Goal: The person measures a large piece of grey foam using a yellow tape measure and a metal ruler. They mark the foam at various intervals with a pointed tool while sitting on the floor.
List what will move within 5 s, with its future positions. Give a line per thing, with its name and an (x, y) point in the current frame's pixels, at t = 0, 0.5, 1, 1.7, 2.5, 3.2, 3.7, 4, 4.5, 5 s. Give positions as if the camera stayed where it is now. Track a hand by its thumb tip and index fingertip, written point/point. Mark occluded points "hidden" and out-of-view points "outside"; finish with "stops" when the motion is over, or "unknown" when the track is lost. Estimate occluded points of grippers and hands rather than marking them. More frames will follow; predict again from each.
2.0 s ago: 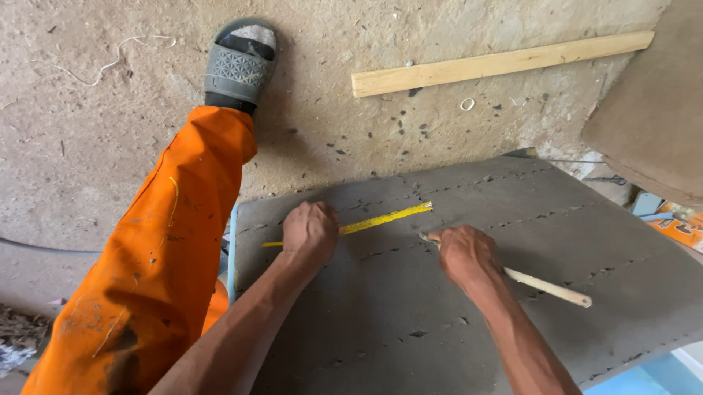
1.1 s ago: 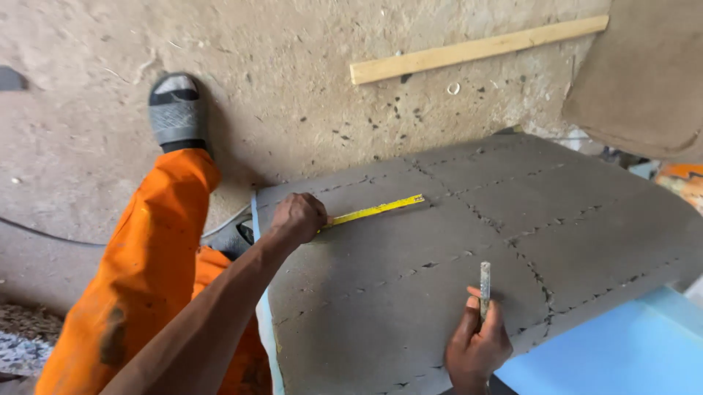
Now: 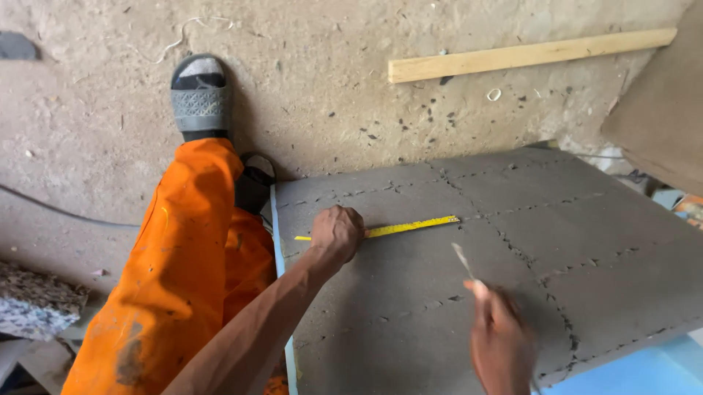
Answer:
yellow tape measure: (381, 230) (385, 226) (366, 218) (301, 213) (322, 237) (322, 239) (319, 239) (323, 239) (321, 237) (316, 220)
metal hacksaw blade: (494, 313) (491, 275) (515, 283) (487, 253) (520, 291) (515, 290) (519, 288) (501, 292) (414, 284) (432, 307)
left hand: (366, 229)/(356, 241) (363, 225)/(358, 232) (346, 218)/(344, 228) (257, 209)/(269, 220) (301, 238)/(284, 242) (298, 238)/(293, 244) (296, 240)/(288, 248) (302, 236)/(292, 246) (299, 234)/(287, 243) (297, 225)/(289, 235)
right hand: (485, 293)/(468, 285) (422, 247)/(411, 243) (443, 257)/(426, 253) (424, 227)/(414, 222) (434, 250)/(418, 243) (431, 249)/(413, 240) (441, 229)/(433, 210) (420, 237)/(412, 217) (349, 256)/(336, 252) (349, 284)/(342, 284)

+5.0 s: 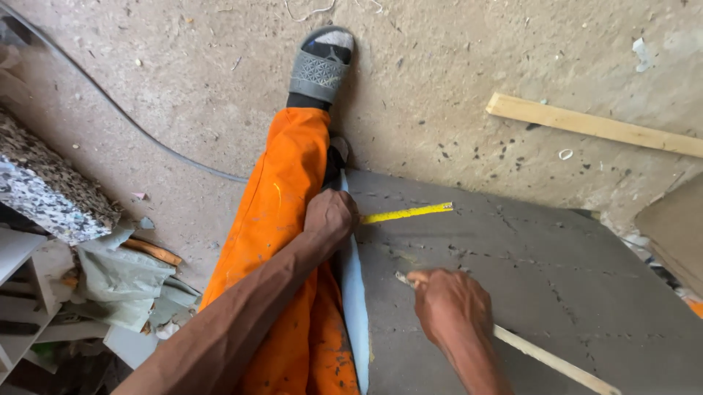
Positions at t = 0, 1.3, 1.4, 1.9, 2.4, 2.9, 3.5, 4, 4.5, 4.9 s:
yellow tape measure: (381, 217) (388, 213) (395, 218) (493, 243) (519, 252) (499, 253) (489, 254) (475, 254) (483, 255) (490, 253)
metal hacksaw blade: (502, 334) (561, 390) (576, 387) (563, 390) (569, 377) (555, 368) (566, 368) (596, 352) (605, 313) (643, 337)
left hand: (362, 217)/(352, 223) (368, 210)/(359, 218) (375, 211)/(368, 222) (469, 234)/(459, 244) (503, 243)/(503, 248) (486, 245)/(483, 251) (478, 247)/(473, 251) (460, 251)/(459, 252) (467, 251)/(466, 255) (473, 250)/(474, 254)
right hand: (424, 288)/(409, 286) (514, 329)/(488, 306) (547, 338)/(533, 316) (574, 353)/(559, 357) (574, 356)/(548, 365) (556, 349)/(535, 362) (567, 347)/(544, 357) (598, 334)/(583, 332) (564, 269)/(554, 274) (592, 287)/(582, 298)

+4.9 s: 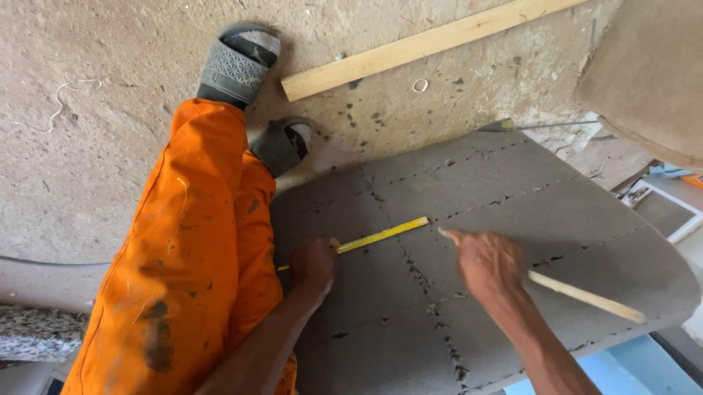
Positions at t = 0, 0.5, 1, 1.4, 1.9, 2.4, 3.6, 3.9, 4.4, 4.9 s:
yellow tape measure: (358, 242) (376, 222) (418, 219) (422, 221) (422, 220) (415, 215) (442, 200) (463, 196) (470, 206) (479, 205)
metal hacksaw blade: (535, 276) (578, 304) (603, 327) (612, 269) (571, 222) (609, 238) (646, 294) (626, 297) (634, 294) (634, 294)
left hand: (335, 249)/(341, 251) (350, 228)/(362, 232) (393, 218)/(397, 223) (393, 221)/(400, 227) (395, 214)/(393, 225) (390, 215)/(391, 228) (414, 206)/(419, 206) (439, 204)/(433, 203) (450, 205)/(449, 208) (459, 204)/(459, 212)
right hand: (464, 241)/(468, 251) (505, 273)/(474, 251) (531, 278)/(510, 255) (532, 221)/(521, 206) (511, 201)/(505, 207) (526, 212)/(539, 235) (622, 262)/(622, 245) (622, 269)/(608, 272) (628, 267)/(612, 269) (632, 265)/(617, 267)

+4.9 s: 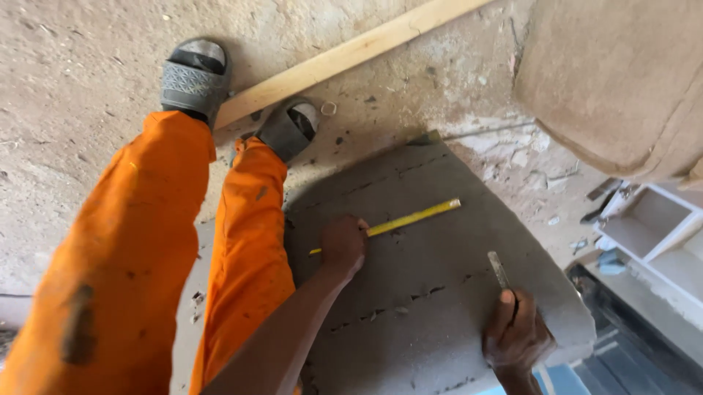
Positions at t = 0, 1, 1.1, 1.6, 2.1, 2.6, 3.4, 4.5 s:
yellow tape measure: (388, 226) (387, 223) (385, 222) (386, 222) (388, 222) (385, 220) (384, 214) (308, 177)
metal hacksaw blade: (516, 327) (519, 326) (517, 326) (518, 328) (520, 327) (564, 258) (571, 217) (594, 354)
left hand: (365, 226)/(369, 233) (360, 227)/(369, 227) (359, 227)/(367, 228) (361, 227)/(369, 230) (364, 226)/(367, 226) (359, 219)/(367, 228) (359, 218)/(361, 232) (271, 199)/(280, 194)
right hand: (512, 295)/(508, 295) (510, 292)/(508, 294) (510, 293)/(508, 294) (512, 292)/(507, 297) (514, 293)/(510, 296) (502, 209)/(488, 196) (499, 206)/(495, 207) (519, 276)/(504, 252)

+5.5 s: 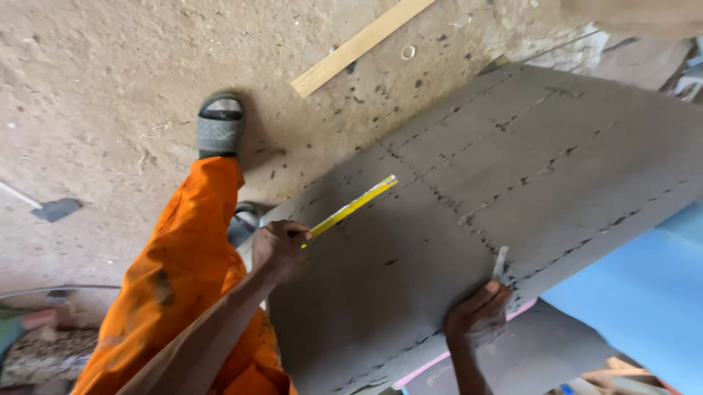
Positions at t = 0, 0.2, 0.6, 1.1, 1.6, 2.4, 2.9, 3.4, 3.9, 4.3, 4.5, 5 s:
yellow tape measure: (334, 218) (328, 240) (296, 270) (363, 266) (393, 256) (392, 253) (399, 246) (405, 244) stops
metal hacksaw blade: (488, 302) (486, 300) (488, 297) (488, 302) (490, 300) (540, 333) (529, 305) (540, 294) (539, 287) (548, 314) (521, 304) (500, 307)
left hand: (304, 236)/(311, 235) (303, 255)/(306, 254) (268, 286)/(274, 286) (334, 284)/(342, 290) (366, 259)/(376, 262) (365, 252)/(370, 263) (379, 245)/(375, 248) (384, 246)/(376, 248) (383, 245)/(378, 251) (380, 245)/(377, 252) (379, 245)/(375, 250) (382, 251)/(378, 252)
right hand: (498, 285)/(488, 290) (497, 287)/(487, 291) (499, 287)/(492, 285) (497, 288)/(487, 290) (493, 285)/(490, 286) (500, 279)/(497, 254) (450, 269)/(441, 259) (459, 260)/(445, 247) (458, 257)/(443, 245) (463, 269)/(448, 255) (443, 268)/(430, 253) (425, 279)/(416, 270)

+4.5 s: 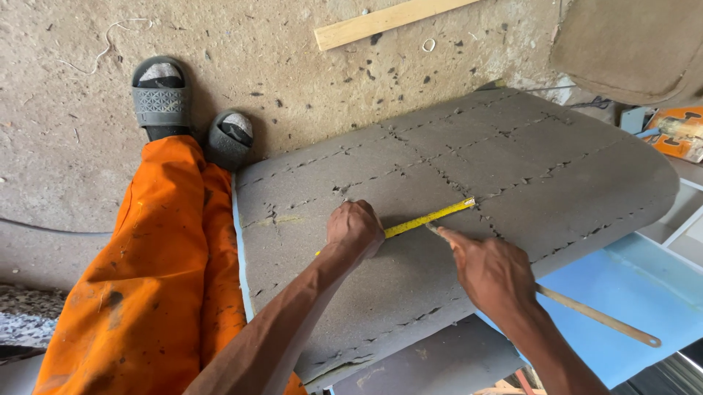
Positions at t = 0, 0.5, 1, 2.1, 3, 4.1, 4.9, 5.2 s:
yellow tape measure: (401, 227) (403, 228) (397, 229) (356, 200) (299, 231) (333, 258) stops
metal hacksaw blade: (538, 289) (516, 290) (516, 306) (531, 298) (532, 284) outside (496, 386) (495, 380)
left hand: (376, 223)/(369, 227) (377, 230)/(372, 231) (365, 226)/(367, 233) (323, 208)/(323, 211) (263, 234)/(278, 240) (295, 251)/(301, 269) (291, 255)/(296, 261) (291, 254)/(293, 260)
right hand: (460, 247)/(445, 232) (441, 255)/(427, 248) (436, 264)/(420, 243) (448, 258)/(427, 246) (449, 253)/(441, 249) (441, 337)/(418, 305) (416, 327)/(390, 300) (411, 321)/(389, 293)

